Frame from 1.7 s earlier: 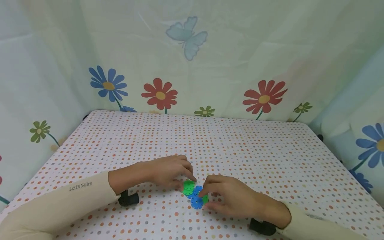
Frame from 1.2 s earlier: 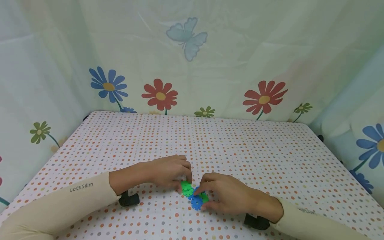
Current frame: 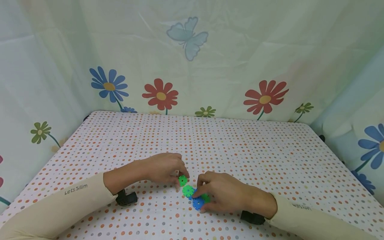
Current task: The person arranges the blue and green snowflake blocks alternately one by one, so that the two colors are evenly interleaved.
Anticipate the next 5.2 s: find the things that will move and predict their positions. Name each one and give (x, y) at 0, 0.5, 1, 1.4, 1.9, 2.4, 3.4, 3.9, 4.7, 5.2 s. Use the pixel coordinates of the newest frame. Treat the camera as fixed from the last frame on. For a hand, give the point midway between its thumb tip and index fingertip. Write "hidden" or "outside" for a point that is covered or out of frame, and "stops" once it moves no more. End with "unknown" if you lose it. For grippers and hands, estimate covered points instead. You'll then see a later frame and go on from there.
green snowflake block: (183, 180) (184, 179) (181, 163) (174, 154) (171, 151) (167, 149) stops
blue snowflake block: (198, 203) (198, 196) (198, 168) (194, 159) (186, 151) (182, 148) (179, 150) stops
left hand: (192, 184) (192, 182) (191, 165) (184, 156) (179, 153) (176, 150) stops
right hand: (204, 206) (204, 196) (204, 170) (201, 159) (194, 151) (190, 146) (188, 151) (187, 151) (186, 151) (184, 151)

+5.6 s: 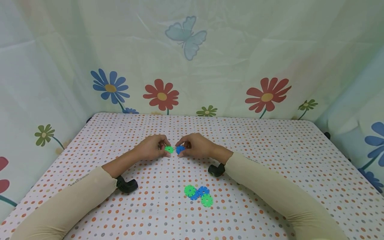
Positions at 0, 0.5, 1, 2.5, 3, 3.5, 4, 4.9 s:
left hand: (178, 151) (179, 151) (179, 151) (178, 150) (178, 150) (180, 147) (190, 150) (189, 150)
right hand: (186, 151) (187, 149) (188, 147) (188, 150) (188, 150) (192, 154) (193, 181) (196, 186)

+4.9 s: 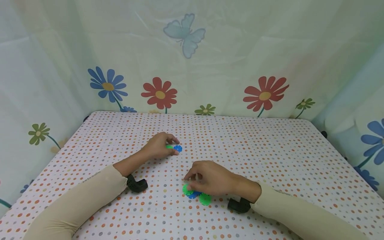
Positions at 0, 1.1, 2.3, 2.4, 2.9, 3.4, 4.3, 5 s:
green snowflake block: (187, 189) (188, 189) (188, 171) (189, 166) (190, 153) (187, 149) stops
right hand: (194, 185) (196, 191) (197, 171) (197, 166) (199, 153) (197, 148) stops

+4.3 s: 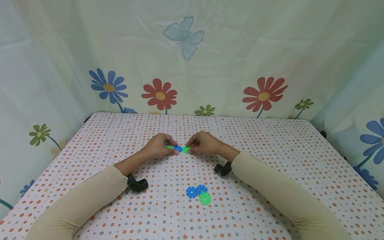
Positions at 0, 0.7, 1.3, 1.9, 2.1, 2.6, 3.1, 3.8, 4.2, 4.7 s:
left hand: (186, 150) (187, 149) (187, 150) (194, 150) stops
right hand: (196, 150) (195, 148) (201, 153) (199, 188) (198, 195) (198, 196) (199, 197) (200, 194) (197, 196) (197, 188)

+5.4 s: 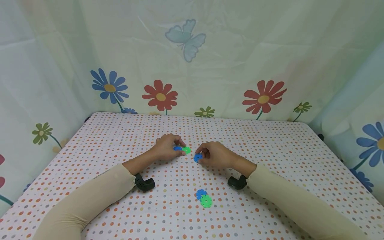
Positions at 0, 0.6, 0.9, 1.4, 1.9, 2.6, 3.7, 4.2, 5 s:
blue snowflake block: (198, 157) (198, 149) (198, 149) (195, 149) stops
right hand: (206, 158) (206, 149) (205, 149) (203, 149) stops

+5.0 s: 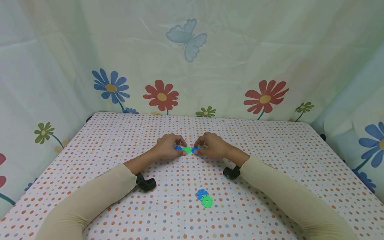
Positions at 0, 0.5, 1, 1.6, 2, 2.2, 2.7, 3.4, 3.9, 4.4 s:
green snowflake block: (207, 201) (207, 201) (207, 201) (208, 201) (208, 201) (208, 201) (212, 197) (218, 186) stops
left hand: (195, 150) (196, 150) (203, 151) stops
right hand: (203, 150) (211, 165) (216, 196) (214, 200) (215, 202) (216, 202) (220, 200) (226, 187) stops

